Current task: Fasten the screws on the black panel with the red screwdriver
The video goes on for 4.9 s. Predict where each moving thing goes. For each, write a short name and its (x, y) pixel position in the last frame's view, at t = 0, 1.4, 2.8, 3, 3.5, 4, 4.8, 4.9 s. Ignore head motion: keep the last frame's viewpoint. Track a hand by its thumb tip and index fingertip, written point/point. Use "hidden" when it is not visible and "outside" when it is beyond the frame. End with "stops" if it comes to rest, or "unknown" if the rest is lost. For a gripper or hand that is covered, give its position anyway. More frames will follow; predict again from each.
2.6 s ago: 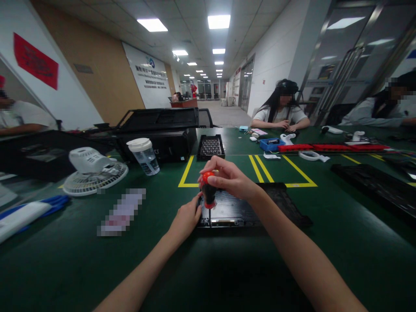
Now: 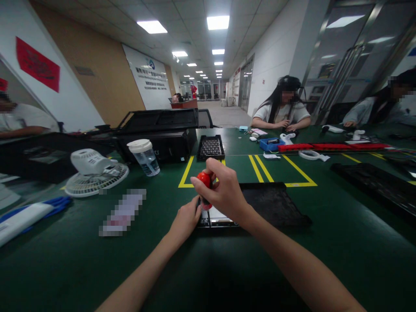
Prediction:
right hand: (195, 178)/(210, 183) (200, 174)/(209, 183) (215, 174)/(204, 177) (217, 173)/(206, 175) (214, 177)/(203, 178) (208, 180)/(201, 177) (202, 183)/(202, 179) (202, 184)/(203, 179)

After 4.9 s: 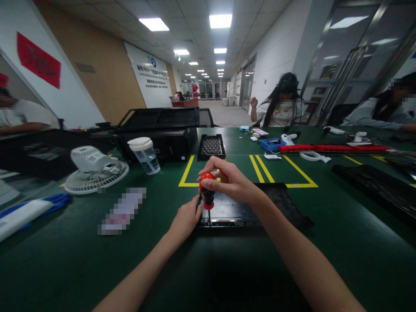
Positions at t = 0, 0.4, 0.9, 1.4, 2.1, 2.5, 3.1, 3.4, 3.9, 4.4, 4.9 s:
right hand: (205, 183)/(205, 179) (203, 185)/(209, 180) (202, 185)/(214, 181) (200, 183)/(217, 181) (199, 178)/(213, 181) (205, 173)/(215, 179) (202, 175)/(198, 177) (208, 176)/(204, 186) (212, 177)/(203, 181) (217, 177)/(207, 179) (213, 182)/(203, 182)

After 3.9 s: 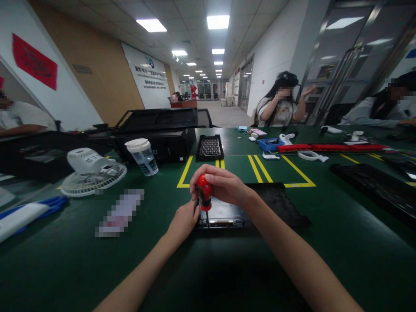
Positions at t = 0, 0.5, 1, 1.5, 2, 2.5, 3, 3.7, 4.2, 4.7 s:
red and black screwdriver: (205, 196) (207, 195) (206, 196) (206, 195) (208, 195) (210, 194) (212, 193) stops
right hand: (207, 178)/(197, 182) (212, 178)/(202, 180) (207, 183)/(198, 183) (205, 184)/(201, 181) (204, 184)/(206, 180) (205, 181)/(214, 180) (203, 179)/(218, 181) (202, 178)/(219, 181) (204, 174)/(219, 179) (202, 174)/(213, 180)

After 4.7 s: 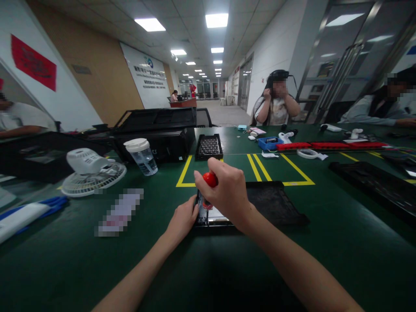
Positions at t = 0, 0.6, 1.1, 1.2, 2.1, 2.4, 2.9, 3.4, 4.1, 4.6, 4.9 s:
red and black screwdriver: (209, 192) (210, 191) (206, 192) (205, 194) (198, 196) (198, 198) (198, 196) (199, 194) (202, 193) stops
right hand: (198, 173)/(209, 178) (201, 170)/(213, 175) (195, 178)/(198, 184) (198, 176)/(198, 187) (202, 183)/(188, 184) (199, 186)/(187, 184) (198, 186)/(190, 182) (197, 184)/(194, 178) (197, 183)/(201, 177) (197, 184)/(206, 177) (197, 182)/(208, 177)

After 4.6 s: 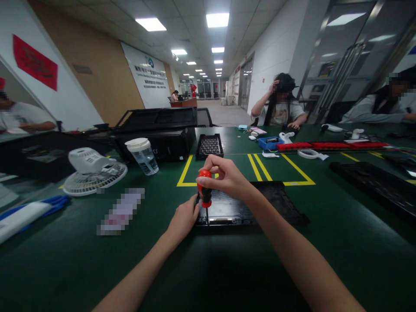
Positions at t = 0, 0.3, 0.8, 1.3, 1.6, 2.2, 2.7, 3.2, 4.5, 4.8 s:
right hand: (199, 183)/(208, 177) (199, 181)/(210, 176) (200, 178)/(212, 176) (199, 176)/(212, 177) (199, 172)/(215, 175) (198, 174)/(214, 179) (198, 174)/(211, 179) (191, 179)/(198, 174) (205, 176)/(196, 179) (203, 179)/(195, 180)

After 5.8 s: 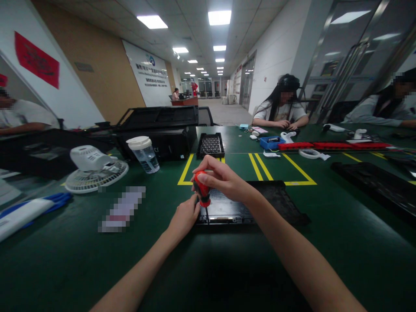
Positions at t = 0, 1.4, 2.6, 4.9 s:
red and black screwdriver: (203, 192) (202, 191) (229, 210) hidden
black panel with metal plate: (250, 205) (250, 205) (249, 205) (229, 146)
left hand: (199, 204)/(200, 200) (199, 203)/(201, 201) (189, 198)/(193, 193) (205, 217)/(208, 214)
right hand: (200, 178)/(201, 176) (192, 179)/(201, 179) (193, 222)/(198, 213) (297, 166)/(303, 166)

